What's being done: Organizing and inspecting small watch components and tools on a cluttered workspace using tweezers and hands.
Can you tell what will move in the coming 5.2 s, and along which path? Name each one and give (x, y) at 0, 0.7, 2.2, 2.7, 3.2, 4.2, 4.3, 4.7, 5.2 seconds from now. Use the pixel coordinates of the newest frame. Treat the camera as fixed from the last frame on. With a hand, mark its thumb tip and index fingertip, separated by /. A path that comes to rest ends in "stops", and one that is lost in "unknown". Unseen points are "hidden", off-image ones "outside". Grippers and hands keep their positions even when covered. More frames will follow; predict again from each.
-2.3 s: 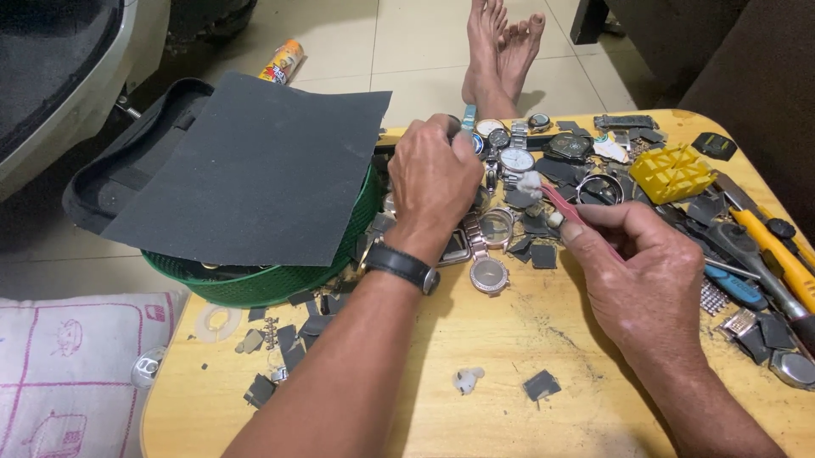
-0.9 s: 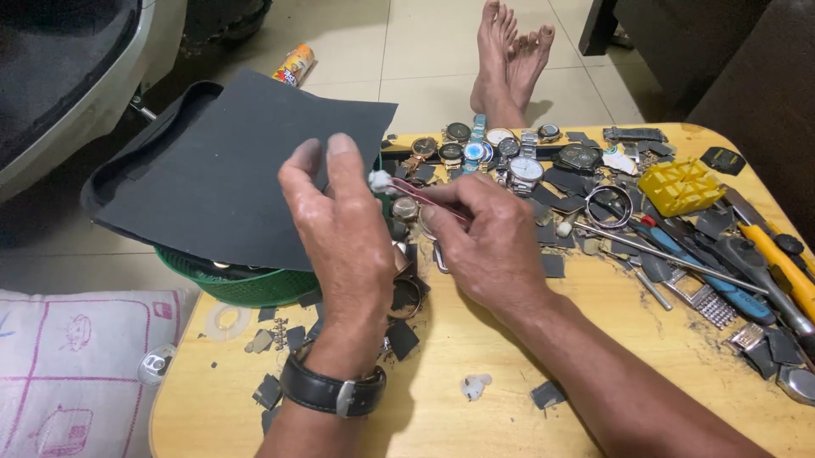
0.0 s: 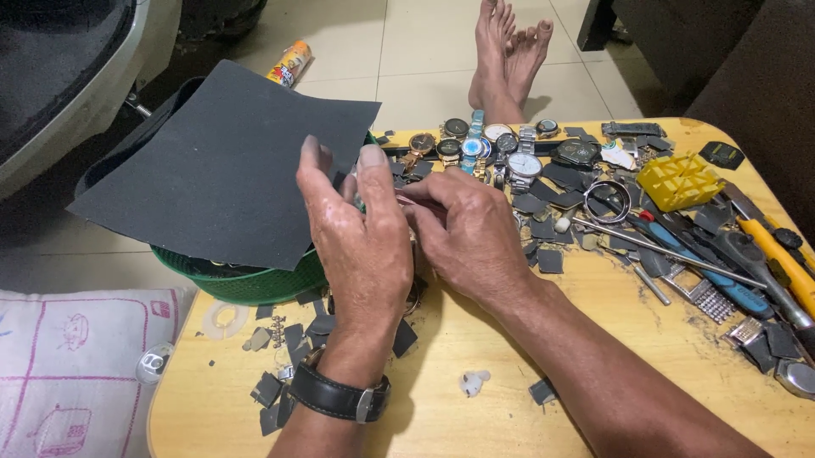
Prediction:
red tweezers: (407, 200) (611, 216) (676, 216) stops
round watch case with metal link band: (503, 276) (503, 276) (500, 279) (505, 270) (452, 228) (503, 229) (513, 223) (516, 206) (517, 214)
left hand: (375, 159)/(316, 141) (495, 221)/(484, 199) (513, 297)/(495, 274) (517, 282)/(505, 256) (480, 226)/(465, 207) (503, 214)/(513, 190) (509, 221)/(518, 197) (519, 227)/(518, 208) (515, 228)/(507, 205)
right hand: (408, 210)/(403, 203) (609, 228)/(612, 213) (620, 242)/(618, 230) (616, 244)/(614, 232) (536, 248)/(532, 241) (580, 250)/(583, 243) (559, 266)/(573, 255) (565, 256)/(576, 263) (544, 262)/(555, 266)

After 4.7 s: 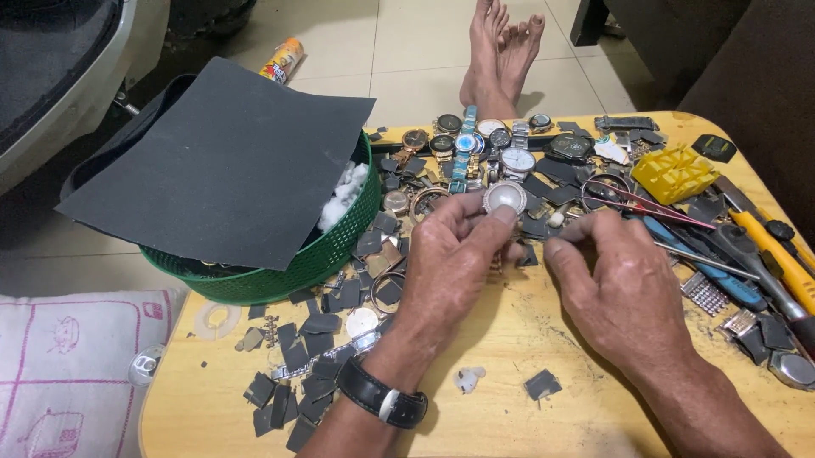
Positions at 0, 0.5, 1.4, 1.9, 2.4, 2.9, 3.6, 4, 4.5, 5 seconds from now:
round watch case with metal link band: (504, 200) (506, 208) (538, 220) (538, 224) (549, 229) (537, 220) (535, 220) (531, 215) (533, 215) (549, 229)
small dark sandpaper piece: hidden (537, 244) (547, 221) (550, 223) (557, 207) (548, 219) (549, 223) (543, 222) (544, 226) (555, 222)
left hand: (508, 221)/(508, 203) (504, 222)/(497, 199) (534, 226)/(546, 213) (528, 232)/(543, 219) (538, 232)/(559, 228) (528, 227)/(540, 204) (527, 228)/(540, 206) (529, 221)/(540, 207) (536, 223)/(545, 212) (549, 258)/(539, 224)
right hand: (554, 250)/(565, 257) (534, 256)/(545, 260) (559, 228)/(555, 211) (561, 226)/(557, 211) (569, 207)/(558, 203) (565, 218)/(559, 197) (564, 215)/(564, 205) (561, 220)/(558, 194) (560, 222)/(557, 193) (565, 219)/(553, 209)

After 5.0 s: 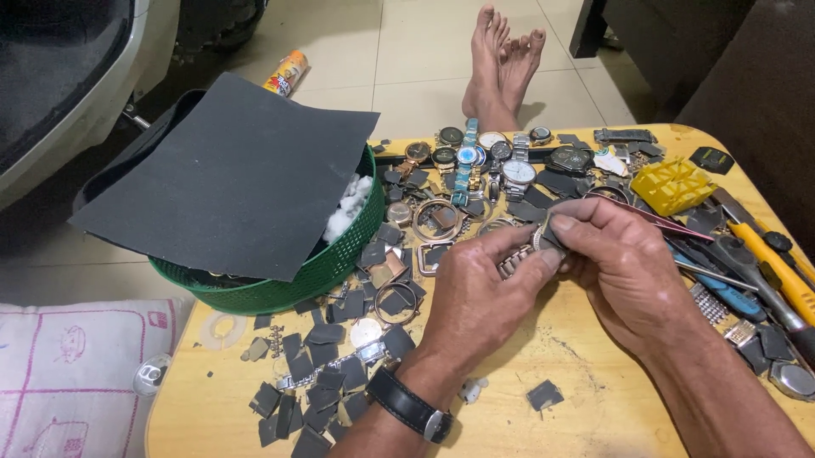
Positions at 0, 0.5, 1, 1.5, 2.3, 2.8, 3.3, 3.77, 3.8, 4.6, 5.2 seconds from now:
round watch case with metal link band: (548, 238) (539, 247) (548, 241) (547, 243) (552, 248) (550, 239) (555, 250) (558, 252) (558, 252) (553, 231) (544, 238)
left hand: (547, 267)/(537, 233) (546, 261)/(546, 238) (545, 262)/(546, 234) (543, 263)/(545, 232) (543, 268)/(546, 235) (540, 261)/(542, 225) (548, 268)/(548, 234) (548, 270)/(554, 239) (549, 270)/(559, 240) (564, 256)/(547, 257) (540, 247)/(543, 245)
right hand: (563, 228)/(551, 218) (547, 235)/(541, 227) (565, 228)/(552, 211) (562, 230)/(553, 211) (567, 231)/(550, 212) (572, 221)/(556, 210) (563, 227)/(555, 216) (570, 232)/(562, 225) (570, 232)/(563, 226) (581, 226)/(573, 218) (572, 225)/(554, 236)

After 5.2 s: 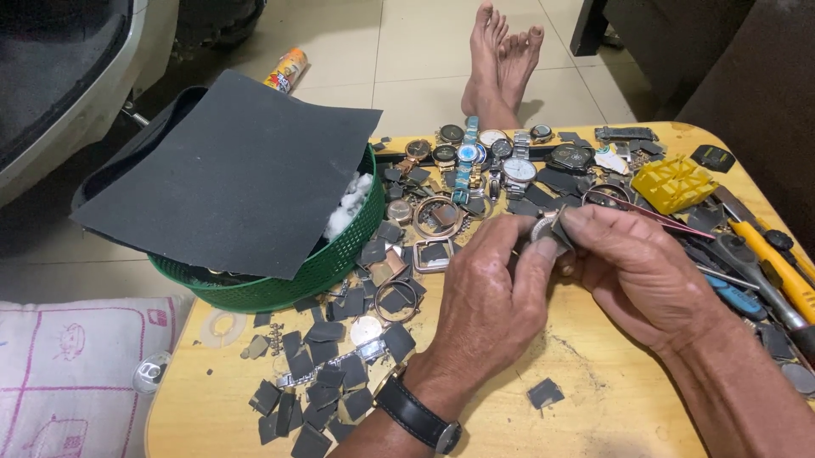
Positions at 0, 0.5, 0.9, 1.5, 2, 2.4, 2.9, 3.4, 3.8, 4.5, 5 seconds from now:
small dark sandpaper piece: (560, 230) (555, 216) (553, 214) (548, 220) (544, 219) (539, 221) (536, 219) (538, 211) (535, 218) (530, 221) (536, 218)
left hand: (544, 245)/(547, 243) (537, 242)/(549, 238) (533, 242)/(548, 236) (533, 241)/(550, 230) (539, 246)/(554, 256) (531, 245)/(536, 255) (530, 244)/(536, 250) (536, 243)/(538, 251) (532, 242)/(536, 250) (538, 247)/(538, 258) (555, 255)/(545, 246)
right hand: (576, 223)/(558, 234) (574, 213)/(560, 236) (570, 214)/(561, 238) (565, 217)/(565, 237) (561, 221)/(558, 238) (553, 221)/(551, 234) (552, 222)/(544, 230) (552, 210)/(553, 232) (551, 220)/(543, 231) (543, 223)/(546, 237) (550, 222)/(542, 231)

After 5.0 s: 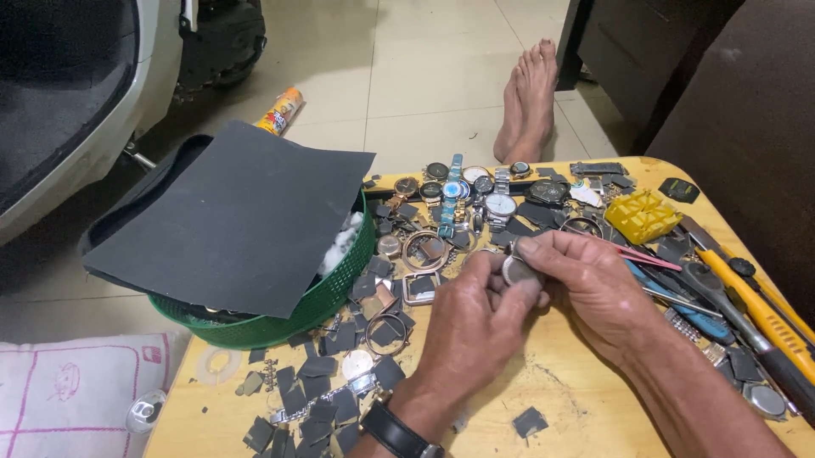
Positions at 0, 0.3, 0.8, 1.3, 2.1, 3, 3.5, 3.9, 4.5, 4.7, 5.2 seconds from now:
left hand: (532, 286)/(524, 277) (531, 288)/(524, 305) (523, 285)/(520, 301) (523, 279)/(521, 301) (519, 278)/(523, 295) (522, 276)/(523, 291) (513, 269)/(520, 276) (514, 273)/(517, 275) (520, 286)/(523, 279) stops
right hand: (528, 254)/(522, 261) (523, 253)/(528, 265) (534, 258)/(527, 263) (530, 250)/(535, 266) (522, 244)/(532, 268) (525, 243)/(531, 266) (525, 242)/(530, 266) (523, 244)/(530, 264) (515, 250)/(516, 237) (502, 250)/(498, 256) (522, 249)/(520, 260)

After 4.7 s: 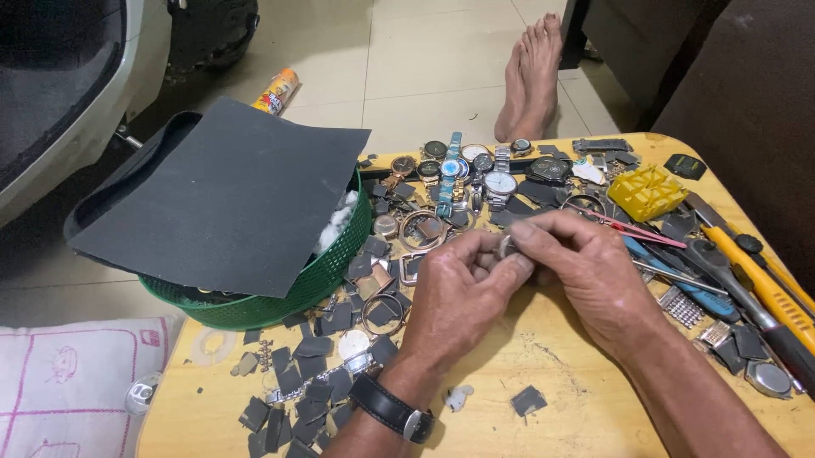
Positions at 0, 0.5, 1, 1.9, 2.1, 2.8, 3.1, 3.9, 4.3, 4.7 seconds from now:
left hand: (518, 268)/(517, 259) (523, 264)/(518, 261) (516, 266)/(512, 262) (519, 268)/(512, 270) (526, 264)/(518, 266) (488, 234)/(501, 252) (498, 233)/(512, 253) (507, 242)/(516, 244) (513, 247)/(520, 247) (515, 247)/(523, 253)
right hand: (499, 228)/(495, 235) (520, 227)/(518, 240) (523, 227)/(521, 236) (522, 256)/(515, 240) (536, 237)/(523, 241) (530, 253)/(514, 238) (532, 238)/(528, 242) (533, 236)/(523, 231) (536, 234)/(522, 236) (536, 231)/(526, 238)

